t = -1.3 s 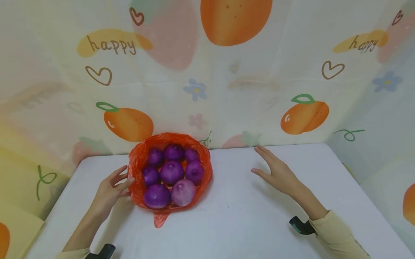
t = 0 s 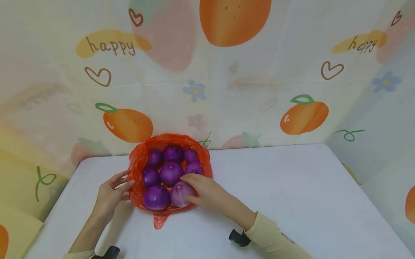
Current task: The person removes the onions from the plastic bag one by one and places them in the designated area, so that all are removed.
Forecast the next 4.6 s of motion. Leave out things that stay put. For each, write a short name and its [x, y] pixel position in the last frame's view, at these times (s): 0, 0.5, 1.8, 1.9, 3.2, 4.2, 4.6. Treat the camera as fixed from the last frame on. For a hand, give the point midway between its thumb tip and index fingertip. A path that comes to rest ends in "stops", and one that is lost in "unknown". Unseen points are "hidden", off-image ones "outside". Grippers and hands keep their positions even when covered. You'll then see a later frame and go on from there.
pale purple onion: [182, 194] [181, 194] [213, 165] [216, 162] [231, 154] stops
right hand: [179, 188] [175, 194] [208, 166] [211, 163] [225, 152] [186, 175] [172, 189]

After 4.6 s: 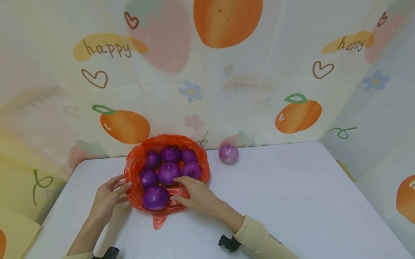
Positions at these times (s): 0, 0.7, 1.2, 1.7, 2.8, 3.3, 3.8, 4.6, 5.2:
dark purple onion: [156, 198] [156, 198] [156, 198] [159, 196] [213, 159] [235, 148] [250, 145] [252, 151] [252, 151]
right hand: [169, 189] [156, 195] [153, 196] [156, 194] [211, 161] [232, 149] [248, 147] [250, 150] [239, 141]

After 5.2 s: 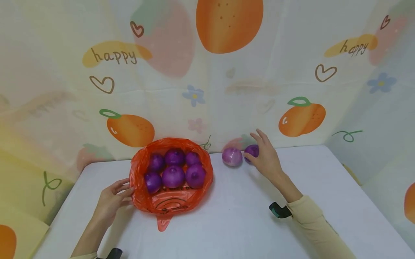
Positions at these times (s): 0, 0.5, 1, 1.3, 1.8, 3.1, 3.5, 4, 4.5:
purple onion: [195, 176] [195, 176] [195, 176] [193, 177] [192, 176] [232, 152] [249, 148] [273, 147] [275, 151]
right hand: [242, 144] [199, 157] [188, 174] [191, 177] [190, 176] [228, 154] [245, 149] [269, 147] [272, 150]

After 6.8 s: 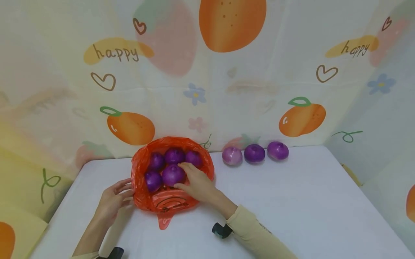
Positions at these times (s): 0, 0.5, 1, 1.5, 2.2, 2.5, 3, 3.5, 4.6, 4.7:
large purple onion: [174, 176] [172, 175] [174, 175] [185, 167] [231, 149] [261, 142] [289, 143] [303, 145] [301, 149] [301, 149]
right hand: [173, 174] [169, 173] [171, 173] [180, 167] [225, 149] [255, 141] [283, 142] [298, 145] [288, 136] [281, 135]

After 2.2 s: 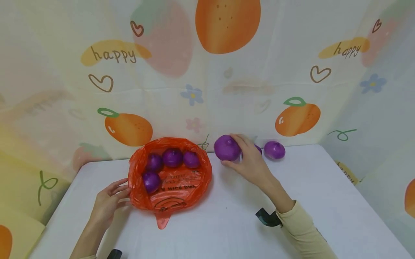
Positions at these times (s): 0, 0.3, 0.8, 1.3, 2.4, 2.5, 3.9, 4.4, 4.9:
large purple onion: [228, 148] [257, 141] [285, 142] [298, 144] [296, 148] stops
right hand: [222, 149] [252, 141] [279, 142] [294, 145] [284, 136] [277, 135] [176, 159] [154, 178] [147, 182]

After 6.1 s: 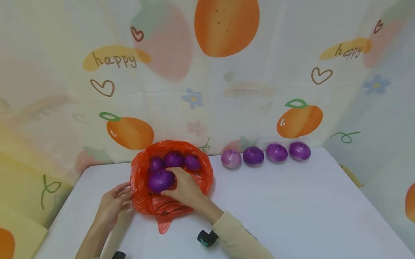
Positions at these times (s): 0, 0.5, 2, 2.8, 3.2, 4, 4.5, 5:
dark purple onion: [161, 181] [181, 178] [233, 178] stops
small purple onion: [193, 163] [193, 163] [193, 163] [193, 163] [191, 160] [191, 163] [186, 175] [183, 177]
right hand: [161, 180] [182, 179] [232, 179] [199, 167] [179, 171] [184, 161] [181, 175] [180, 176]

